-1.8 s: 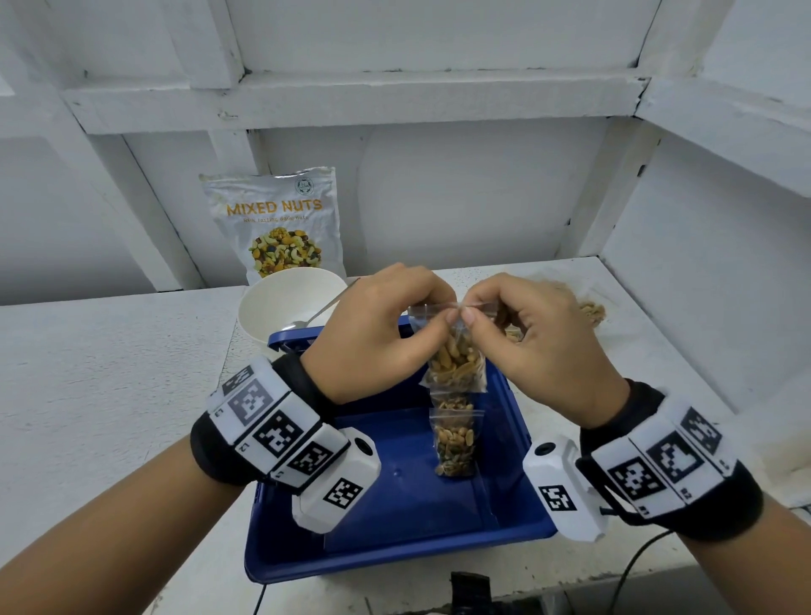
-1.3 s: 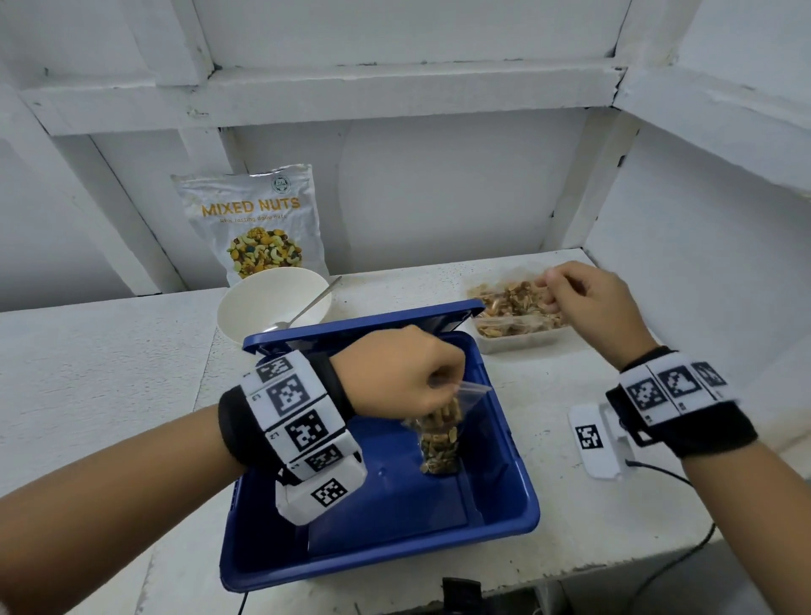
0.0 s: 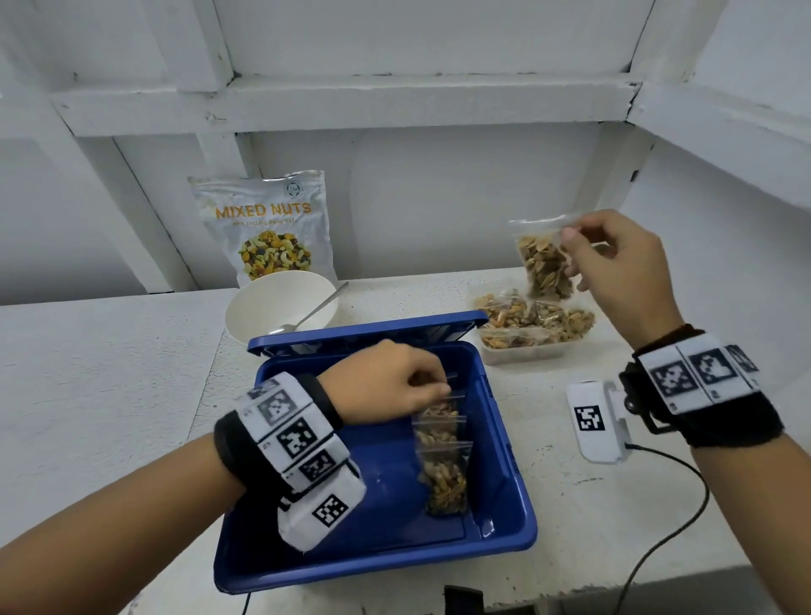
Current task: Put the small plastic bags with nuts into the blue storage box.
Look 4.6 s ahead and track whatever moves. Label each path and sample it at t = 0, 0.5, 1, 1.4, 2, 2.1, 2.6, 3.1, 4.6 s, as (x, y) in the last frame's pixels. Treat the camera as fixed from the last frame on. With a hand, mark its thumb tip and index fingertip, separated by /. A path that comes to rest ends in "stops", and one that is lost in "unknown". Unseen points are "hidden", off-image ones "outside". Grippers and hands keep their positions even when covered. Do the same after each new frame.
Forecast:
small clear bag of nuts: (545, 260) (440, 348) (415, 357) (413, 371) (417, 380) (413, 381) (424, 395) (444, 435) (449, 509)
left hand: (450, 389)/(449, 390) (412, 309)/(415, 308) (396, 310)/(401, 315) (402, 318)/(409, 323) (411, 333)/(412, 339) (412, 330)/(414, 338) (432, 341)/(429, 347) (455, 414)/(450, 416) (450, 331)/(449, 335)
right hand: (566, 228)/(561, 223) (468, 307)/(464, 301) (459, 307)/(451, 309) (447, 318)/(442, 320) (444, 333)/(437, 337) (440, 339)/(432, 338) (437, 348)/(426, 351) (528, 303)/(514, 299) (550, 237)/(542, 235)

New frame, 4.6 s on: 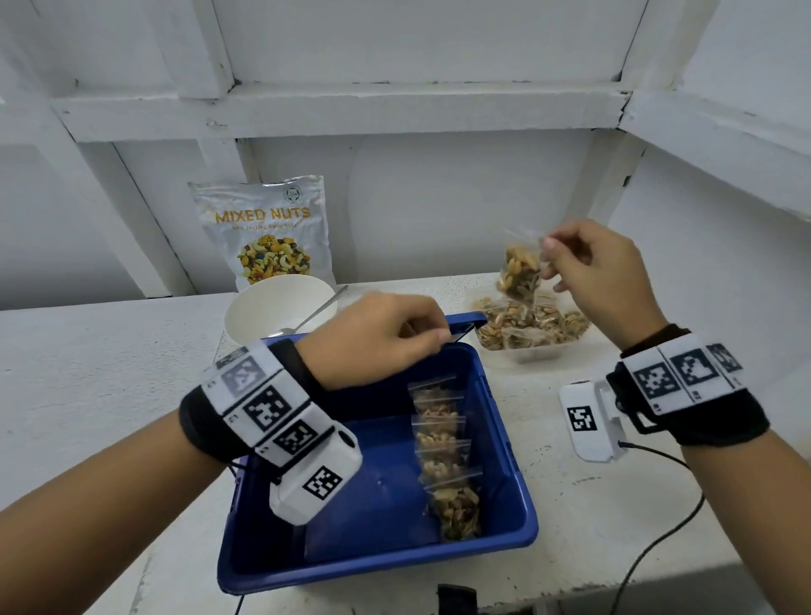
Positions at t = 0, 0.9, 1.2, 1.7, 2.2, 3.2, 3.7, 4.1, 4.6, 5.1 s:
small clear bag of nuts: (521, 269) (400, 327) (404, 341) (397, 353) (398, 360) (390, 381) (389, 440) (389, 415) (392, 411) (379, 413)
small clear bag of nuts: hidden hidden hidden hidden hidden hidden hidden hidden (517, 329) (475, 282)
left hand: (451, 331)/(449, 335) (397, 279)/(395, 287) (404, 299)/(407, 300) (401, 306)/(402, 309) (404, 309)/(404, 316) (410, 335)/(408, 343) (397, 404)/(394, 412) (384, 387)/(383, 392) (393, 384)/(390, 380) (437, 291)/(435, 256)
right hand: (547, 240)/(539, 238) (449, 291)/(442, 294) (445, 302)/(441, 309) (432, 311)/(428, 317) (420, 315)/(418, 320) (422, 344)/(417, 349) (531, 305)/(523, 308) (530, 340)/(525, 328) (526, 320)/(525, 319) (491, 250)/(483, 245)

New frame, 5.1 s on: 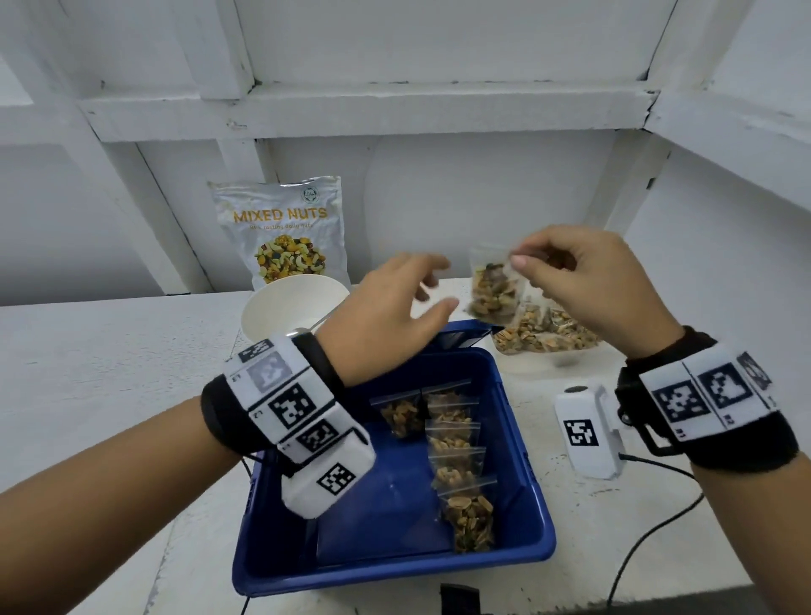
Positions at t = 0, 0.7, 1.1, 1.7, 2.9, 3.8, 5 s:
small clear bag of nuts: (494, 288) (427, 323) (425, 336) (416, 351) (419, 398) (404, 433) (399, 443)
small clear bag of nuts: hidden hidden hidden hidden hidden (548, 341) (505, 288)
left hand: (456, 296)/(454, 260) (418, 274)/(416, 284) (428, 286)/(425, 292) (424, 292)/(426, 300) (428, 368)/(422, 375) (399, 402)/(400, 406) (451, 288)/(455, 260)
right hand: (512, 255)/(504, 250) (470, 287)/(467, 291) (459, 292)/(459, 297) (449, 303)/(449, 310) (492, 323)/(474, 321) (572, 335)/(564, 336) (513, 273)/(510, 242)

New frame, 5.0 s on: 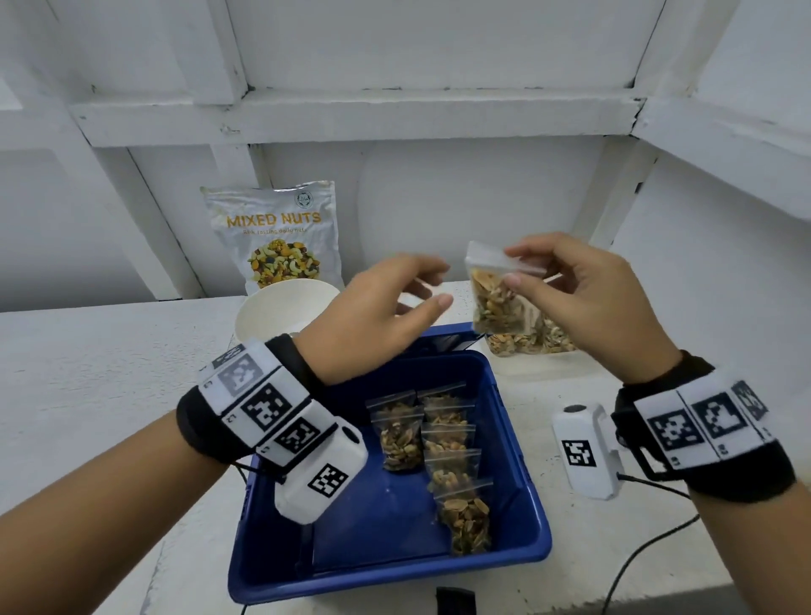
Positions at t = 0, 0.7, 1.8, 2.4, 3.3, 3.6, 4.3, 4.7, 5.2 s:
small clear bag of nuts: (499, 292) (424, 326) (430, 335) (429, 353) (431, 382) (416, 437) (399, 462) stops
small clear bag of nuts: hidden hidden hidden hidden hidden hidden hidden (582, 334) (555, 297)
left hand: (447, 292)/(450, 263) (414, 274)/(417, 279) (414, 286)/(423, 287) (433, 294)/(430, 305) (446, 338)/(440, 347) (431, 401)/(433, 407) (396, 425)/(393, 422) (384, 425)/(383, 428) (430, 390)/(415, 394)
right hand: (507, 277)/(503, 246) (468, 298)/(466, 299) (460, 290)/(459, 299) (450, 305)/(447, 310) (450, 334)/(442, 334) (536, 291)/(524, 289) (582, 318)/(584, 296) (599, 327)/(598, 317) (568, 273)/(565, 273)

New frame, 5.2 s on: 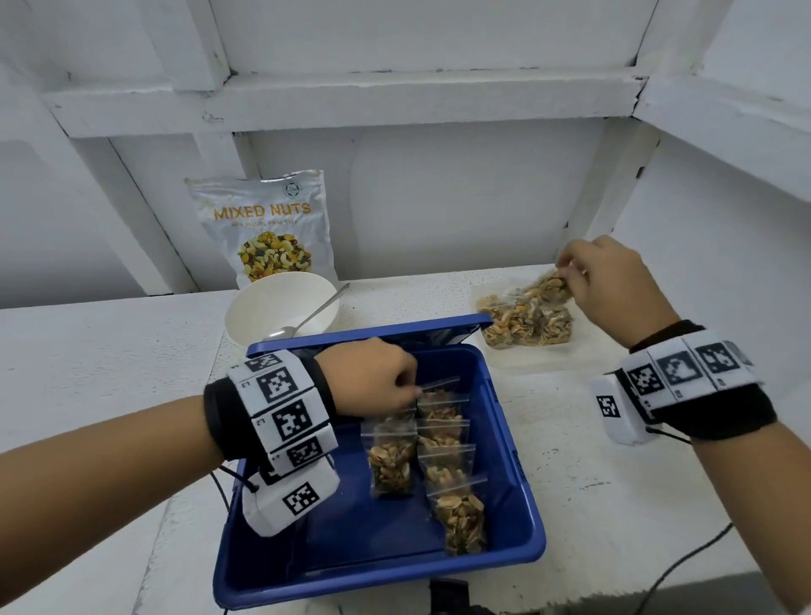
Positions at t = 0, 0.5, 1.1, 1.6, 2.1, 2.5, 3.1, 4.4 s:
small clear bag of nuts: (551, 288) (455, 339) (411, 323) (420, 320) (415, 327) (420, 341) (414, 359) (408, 455)
left hand: (422, 386)/(407, 390) (480, 356)/(461, 327) (429, 327)/(417, 321) (387, 277)/(397, 285) (391, 278)/(397, 284) (399, 294)/(405, 299) (407, 300)/(407, 311) (421, 420)/(415, 427)
right hand: (565, 263)/(562, 263) (453, 305)/(446, 294) (448, 282)/(439, 287) (449, 272)/(446, 275) (454, 280)/(447, 279) (452, 282)/(446, 287) (436, 300)/(431, 309) (499, 292)/(482, 295)

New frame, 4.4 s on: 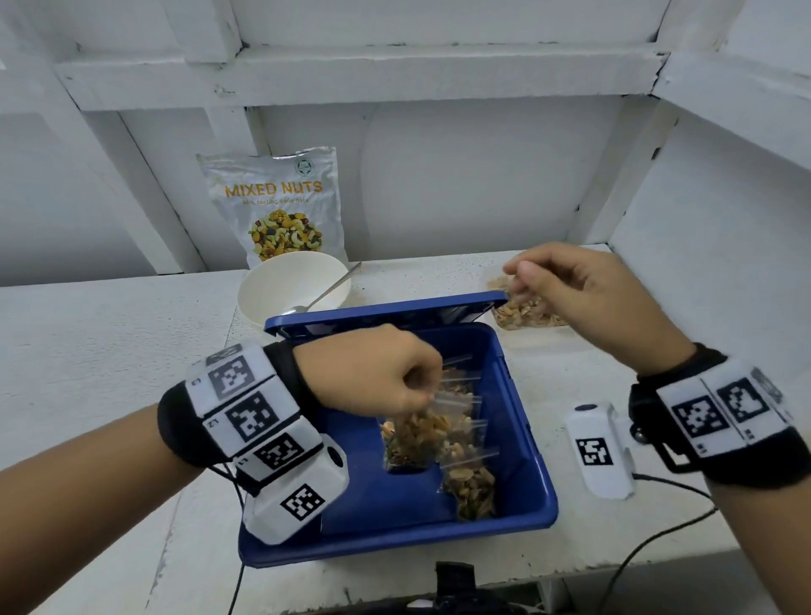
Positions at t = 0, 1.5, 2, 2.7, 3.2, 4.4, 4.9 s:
small clear bag of nuts: (427, 425) (402, 466) stops
small clear bag of nuts: hidden (521, 240) (443, 290) (432, 301) (429, 316) (427, 327) (422, 396)
left hand: (439, 393)/(433, 399) (432, 387)/(425, 382) (415, 249)/(424, 253) (411, 253)/(415, 262) (420, 263)/(426, 268) (429, 272)/(431, 279) (438, 371)/(433, 377)
right hand: (518, 266)/(501, 270) (547, 210)/(540, 210) (468, 253)/(464, 253) (467, 266)/(461, 272) (455, 270)/(449, 278) (438, 279)/(433, 286) (454, 311)/(445, 310)

